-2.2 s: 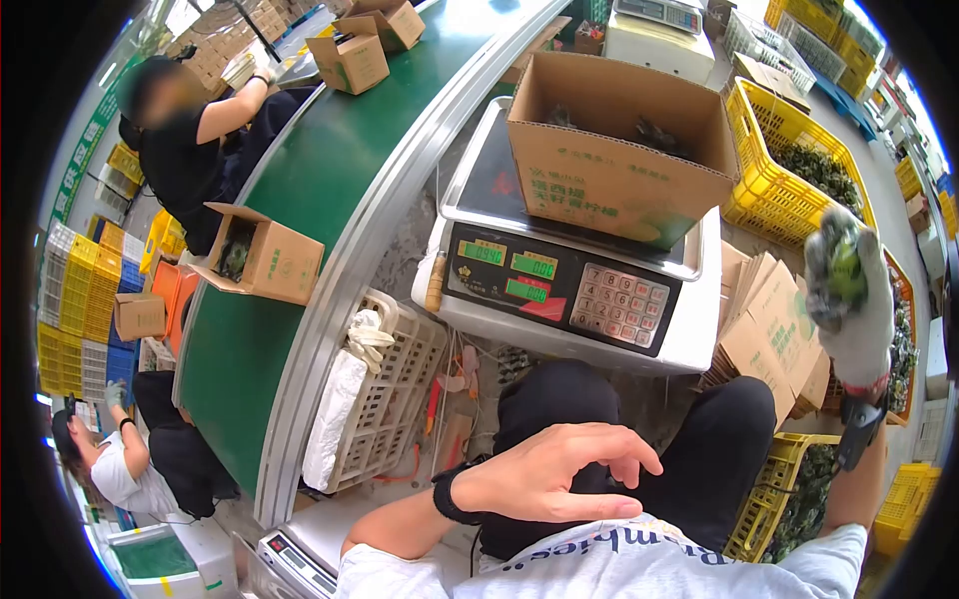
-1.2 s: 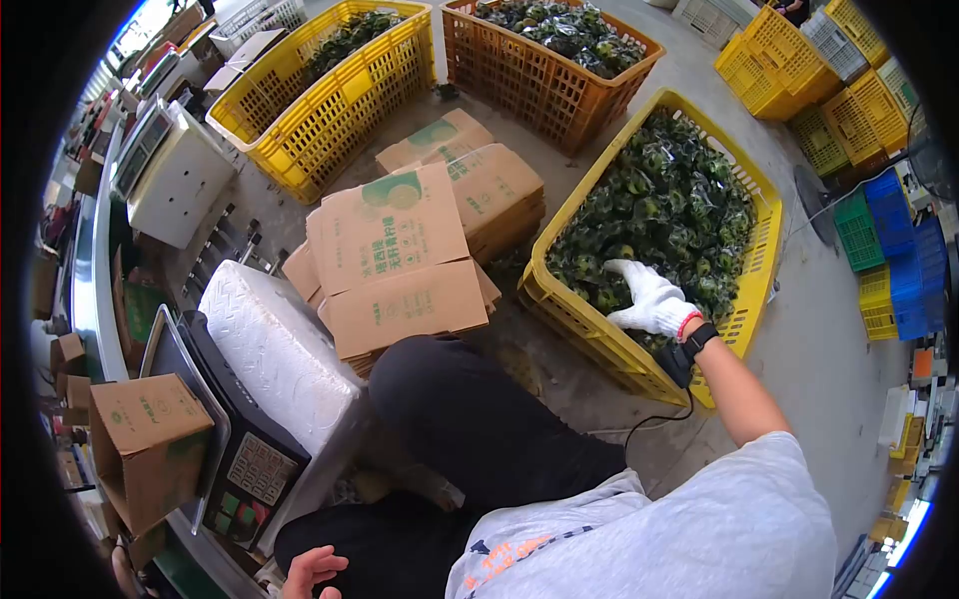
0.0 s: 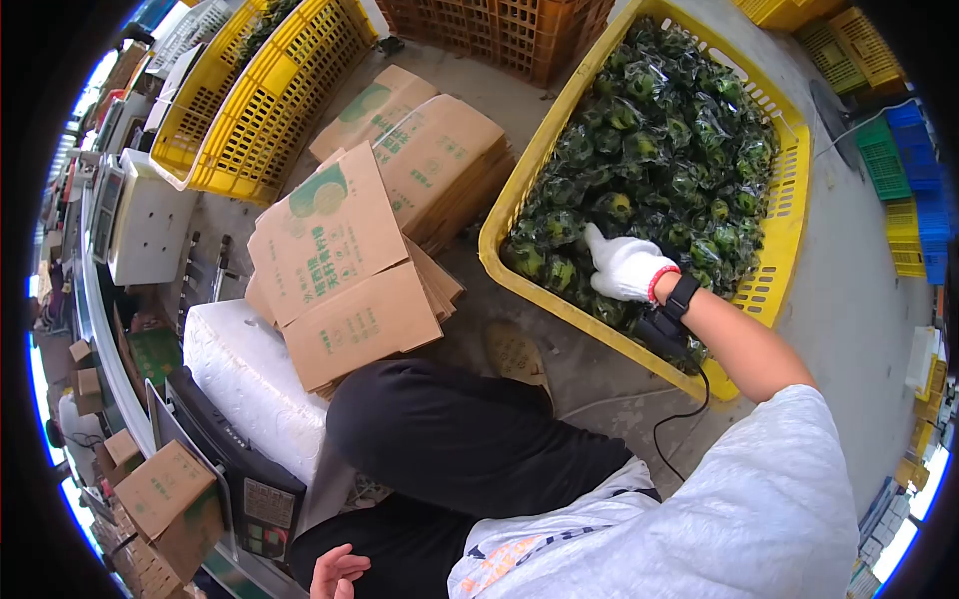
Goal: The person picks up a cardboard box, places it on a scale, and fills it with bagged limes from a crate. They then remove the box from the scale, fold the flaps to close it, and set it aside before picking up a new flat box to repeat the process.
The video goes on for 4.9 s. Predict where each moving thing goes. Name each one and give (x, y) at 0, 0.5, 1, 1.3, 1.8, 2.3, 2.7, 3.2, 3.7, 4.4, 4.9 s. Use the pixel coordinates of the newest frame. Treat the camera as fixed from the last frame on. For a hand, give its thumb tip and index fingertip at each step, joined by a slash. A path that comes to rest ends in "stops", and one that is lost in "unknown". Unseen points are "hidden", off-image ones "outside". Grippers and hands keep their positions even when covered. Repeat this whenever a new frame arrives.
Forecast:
bagged lime: hidden (601, 250) (621, 249) hidden hidden hidden hidden hidden hidden hidden hidden
left hand: (347, 579)/(349, 548) (347, 578)/(347, 546) (349, 577)/(352, 546) (350, 569)/(355, 540) (350, 564)/(356, 536) (348, 568)/(356, 539) (348, 573)/(356, 544) (344, 578)/(350, 548) outside/(350, 579) outside outside/(206, 590)
right hand: (604, 274)/(597, 234) (599, 248)/(589, 245) (638, 218)/(606, 220) (725, 227)/(716, 236) (677, 318)/(713, 263) (691, 284)/(683, 251) (656, 250)/(678, 260) (648, 265)/(652, 260) (389, 325)/(379, 289) unknown

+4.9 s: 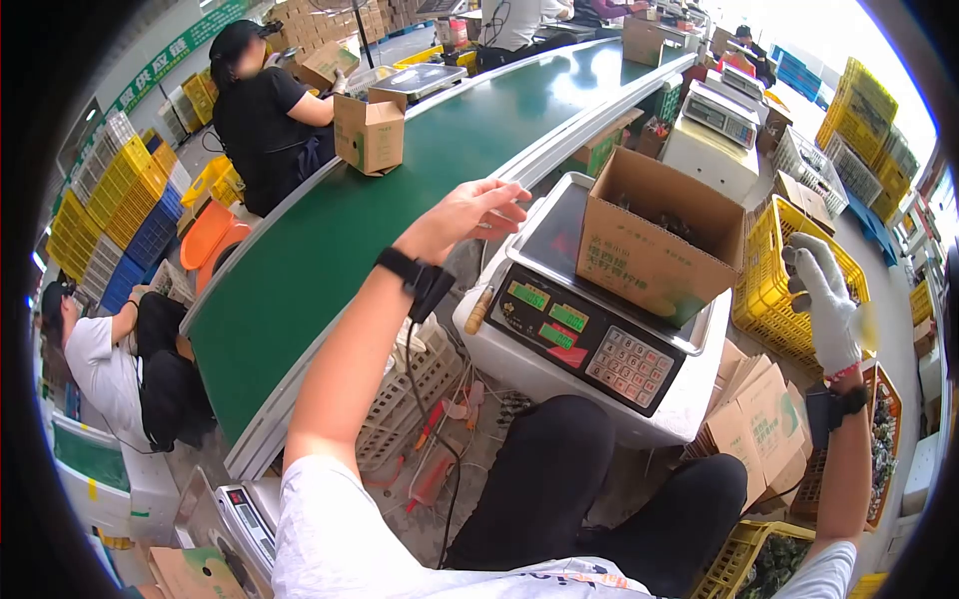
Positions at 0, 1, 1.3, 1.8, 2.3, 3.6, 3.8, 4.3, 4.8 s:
printed cardboard box: (659, 240) (659, 241) (662, 244) (659, 254) (324, 211) (344, 216) stops
printed cardboard box: (761, 424) (761, 424) (761, 424) (761, 424) (761, 424) (754, 437) (755, 434) (811, 425) (782, 436)
left hand: (515, 180)/(524, 198) (608, 189)/(616, 219) (624, 219)/(623, 229) (615, 239)/(600, 232) (314, 220)/(314, 245) (251, 228)/(252, 242) (322, 240)/(330, 223) (818, 406)/(799, 371) (808, 362)/(785, 343)
right hand: (807, 252)/(794, 243) (730, 228)/(728, 230) (704, 252)/(725, 220) (711, 255)/(715, 227) (790, 378)/(787, 363) (773, 446)/(800, 443) (773, 449)/(806, 441) (853, 418)/(853, 410) (812, 431)/(811, 414)

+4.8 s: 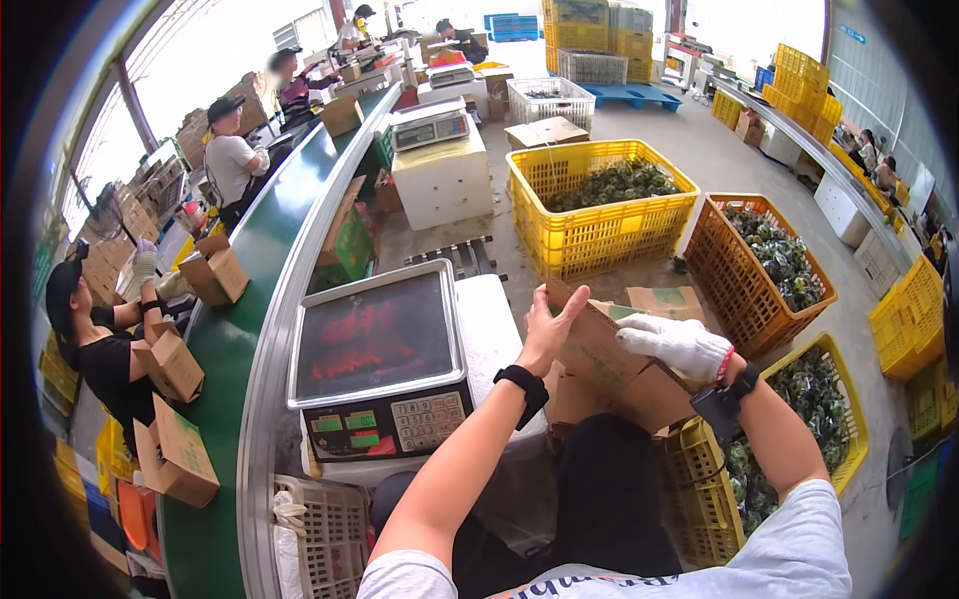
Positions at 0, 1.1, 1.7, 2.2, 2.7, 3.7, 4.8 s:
printed cardboard box: (622, 359) (633, 360) (647, 365) (681, 346) (773, 452) (761, 438) (762, 442)
left hand: (579, 289)/(558, 286) (624, 363)/(607, 339) (637, 356)/(648, 299) (642, 365)/(667, 286) (776, 444)/(750, 455) (762, 434)/(724, 446) (754, 430)/(720, 438)
right hand: (625, 347)/(624, 326) (681, 360)/(680, 324) (666, 381)/(666, 333) (807, 435)/(813, 433) (838, 409)/(843, 405) (788, 434)/(786, 417) (808, 406)/(810, 409)

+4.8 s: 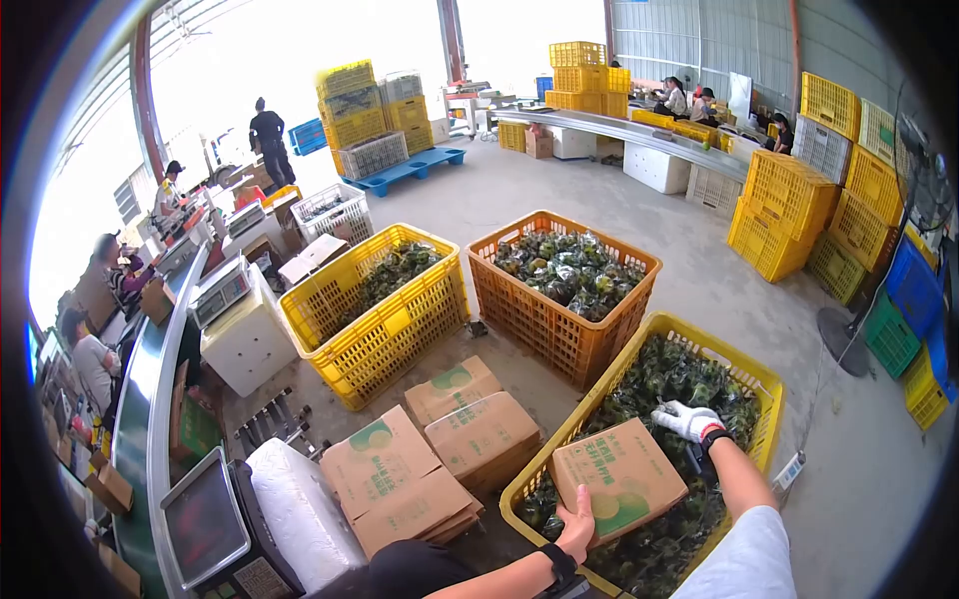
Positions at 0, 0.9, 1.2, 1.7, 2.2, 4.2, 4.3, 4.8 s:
printed cardboard box: (617, 479) (326, 467) (177, 492) (170, 518) (176, 521) (183, 514) stops
bagged lime: hidden hidden hidden hidden hidden (261, 452) (175, 457) (160, 511)
left hand: (582, 485)/(561, 500) (291, 526)/(341, 497) (197, 535)/(210, 508) (149, 552)/(145, 542) (150, 546)/(137, 540) outside/(219, 590) outside outside
right hand: (655, 417)/(670, 408) (269, 548)/(270, 466) (149, 525)/(134, 486) (151, 540)/(163, 511) (155, 528)/(154, 514) (231, 456)/(199, 448) (140, 483)/(129, 463) (134, 468)/(138, 461)

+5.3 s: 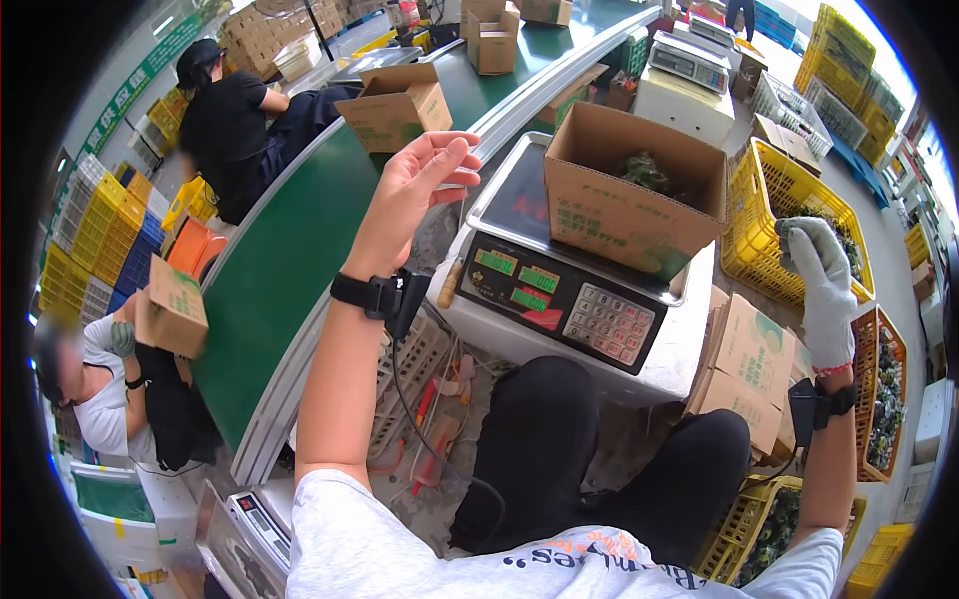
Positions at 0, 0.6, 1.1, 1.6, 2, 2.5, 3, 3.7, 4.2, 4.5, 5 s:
bagged lime: (643, 172) (643, 172) (643, 165) (639, 141) (877, 361) hidden hidden hidden hidden hidden hidden
bagged lime: hidden hidden hidden hidden hidden hidden hidden (800, 561) (797, 542) (863, 411) (715, 165)
left hand: (462, 138)/(476, 144) (561, 158)/(570, 145) (558, 157)/(570, 146) (556, 155)/(575, 143) (543, 142)/(557, 127) (566, 137)/(553, 123) (498, 147)/(485, 126) (470, 174)/(463, 164) (453, 189)/(458, 179) (486, 196)/(496, 195) (415, 241)/(429, 241)
right hand: (797, 235)/(787, 231) (694, 184)/(684, 174) (695, 196)/(682, 190) (640, 166)/(629, 116) (881, 369)/(882, 342) (786, 562)/(787, 563) (791, 553)/(804, 550) (806, 564)/(810, 547) (791, 541)/(807, 536) (856, 419)/(869, 393) (773, 197)/(756, 149)

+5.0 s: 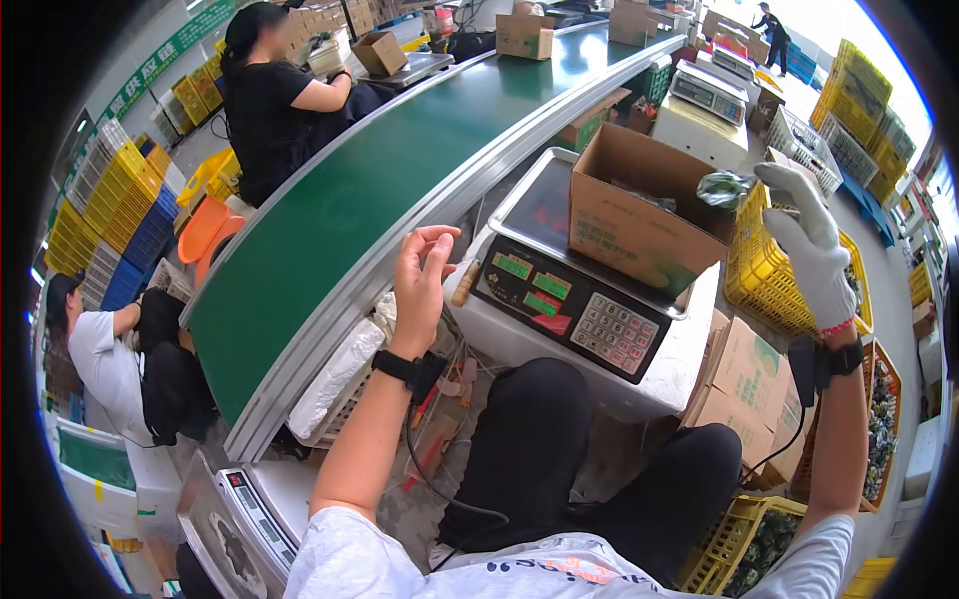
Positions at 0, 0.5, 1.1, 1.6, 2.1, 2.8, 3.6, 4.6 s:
printed cardboard box: (652, 210) (652, 210) (652, 210) (652, 210) (652, 210) (650, 204) (649, 201) (648, 187)
bagged lime: (724, 189) (675, 207) (675, 207) (675, 207) hidden hidden hidden hidden
left hand: (444, 234)/(456, 236) (469, 185)/(481, 185) (536, 145)/(546, 150) (516, 149)/(523, 151) (549, 194)/(552, 167) (598, 199)/(600, 181) (602, 198)/(602, 182) (592, 182)/(582, 149)
right hand: (774, 219)/(761, 175) (800, 280)/(794, 253) (713, 254)/(742, 200) (751, 236)/(743, 216) (693, 185)/(684, 189) (667, 181)/(664, 171) (654, 224)/(631, 205) (820, 234)/(799, 236)

